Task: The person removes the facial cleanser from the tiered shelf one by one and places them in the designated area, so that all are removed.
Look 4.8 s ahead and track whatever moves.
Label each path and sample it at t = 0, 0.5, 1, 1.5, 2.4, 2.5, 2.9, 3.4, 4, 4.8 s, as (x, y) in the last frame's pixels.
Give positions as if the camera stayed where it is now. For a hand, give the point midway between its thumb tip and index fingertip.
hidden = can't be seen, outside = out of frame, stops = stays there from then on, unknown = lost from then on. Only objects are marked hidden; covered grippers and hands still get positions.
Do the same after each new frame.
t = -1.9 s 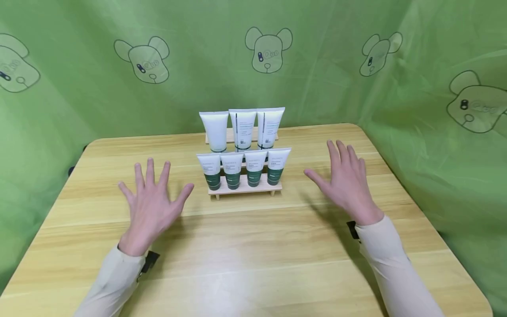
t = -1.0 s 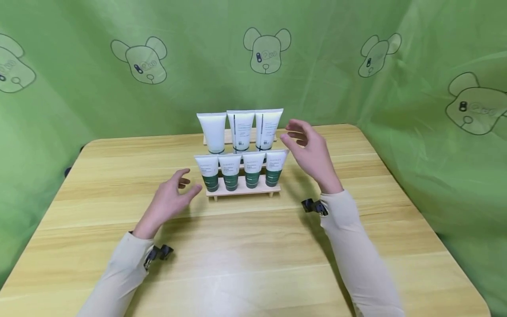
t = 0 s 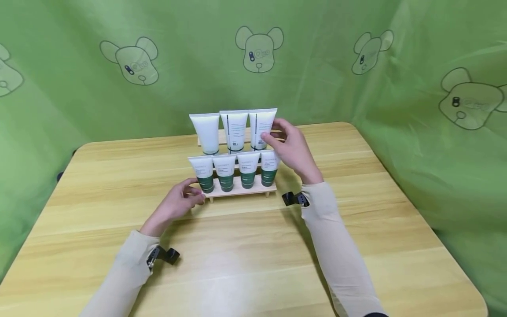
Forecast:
large white cleanser tube with green stripe: (261, 135) (266, 132) (286, 129) (291, 132) (287, 149) (285, 151) (282, 158) (281, 164) (279, 169) (280, 170)
right hand: (276, 130) (282, 127) (301, 123) (309, 125) (304, 137) (303, 138) (299, 146) (295, 155) (293, 159) (296, 148)

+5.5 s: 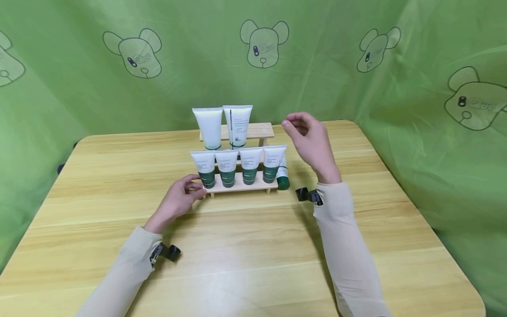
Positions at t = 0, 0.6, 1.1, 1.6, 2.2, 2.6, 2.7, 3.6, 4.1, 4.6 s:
large white cleanser tube with green stripe: (238, 130) (238, 130) (238, 131) (240, 131) (255, 131) (264, 129) (269, 129) (294, 130) (300, 131) (304, 137)
right hand: (296, 121) (269, 117) (257, 118) (256, 122) (272, 120) (282, 119) (287, 119) (314, 119) (324, 120) (326, 123)

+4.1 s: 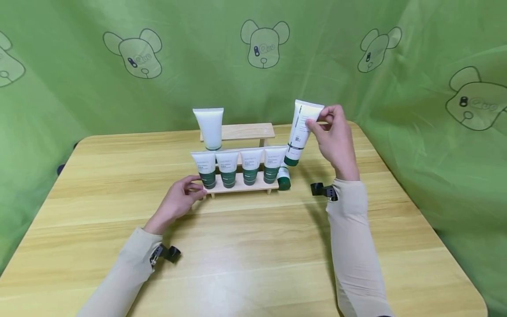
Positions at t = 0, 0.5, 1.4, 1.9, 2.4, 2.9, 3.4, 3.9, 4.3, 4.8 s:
large white cleanser tube with green stripe: (301, 131) (305, 138) (301, 152) (300, 157) (296, 164) (293, 166) (292, 167) (292, 167) (294, 162) (294, 162)
right hand: (325, 120) (327, 123) (322, 135) (320, 140) (315, 147) (309, 153) (308, 154) (311, 152) (316, 136) (306, 120)

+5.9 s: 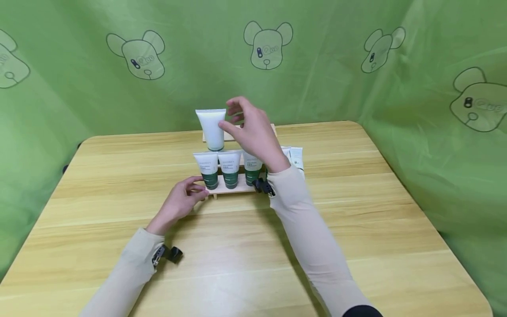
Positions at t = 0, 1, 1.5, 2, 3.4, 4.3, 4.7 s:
large plain white cleanser tube with green cap: (213, 134) (217, 134) (231, 130) (247, 131) (305, 129) (319, 134) (324, 139)
right hand: (236, 116) (230, 120) (245, 115) (264, 116) (328, 113) (344, 115) (347, 118)

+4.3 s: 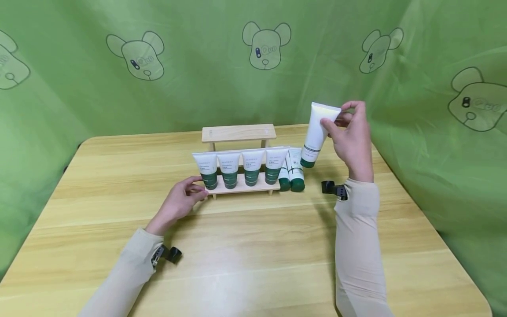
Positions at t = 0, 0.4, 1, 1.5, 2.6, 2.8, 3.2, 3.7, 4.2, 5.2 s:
large plain white cleanser tube with green cap: (318, 134) (321, 139) (321, 149) (316, 159) (308, 170) (308, 172) (306, 171) (306, 171) (306, 178) (306, 178)
right hand: (342, 115) (345, 118) (346, 126) (342, 135) (326, 152) (325, 153) (322, 157) (323, 158) (325, 149) (307, 134)

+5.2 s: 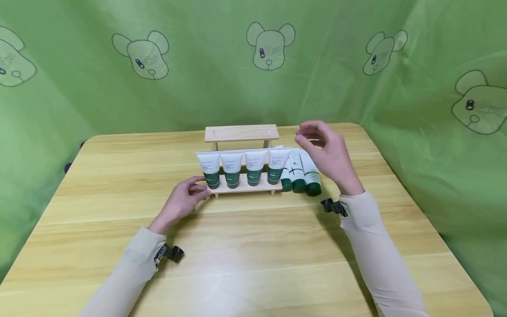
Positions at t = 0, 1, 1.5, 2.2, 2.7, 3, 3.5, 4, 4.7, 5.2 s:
small white and green cleanser tube: (276, 166) (276, 165) (279, 163) (297, 153) (308, 147) (314, 145) (326, 145) (332, 151) (330, 162) (325, 168)
right hand: (309, 134) (295, 155) (297, 154) (317, 141) (331, 136) (336, 132) (346, 130) (351, 134) (348, 146) (345, 151)

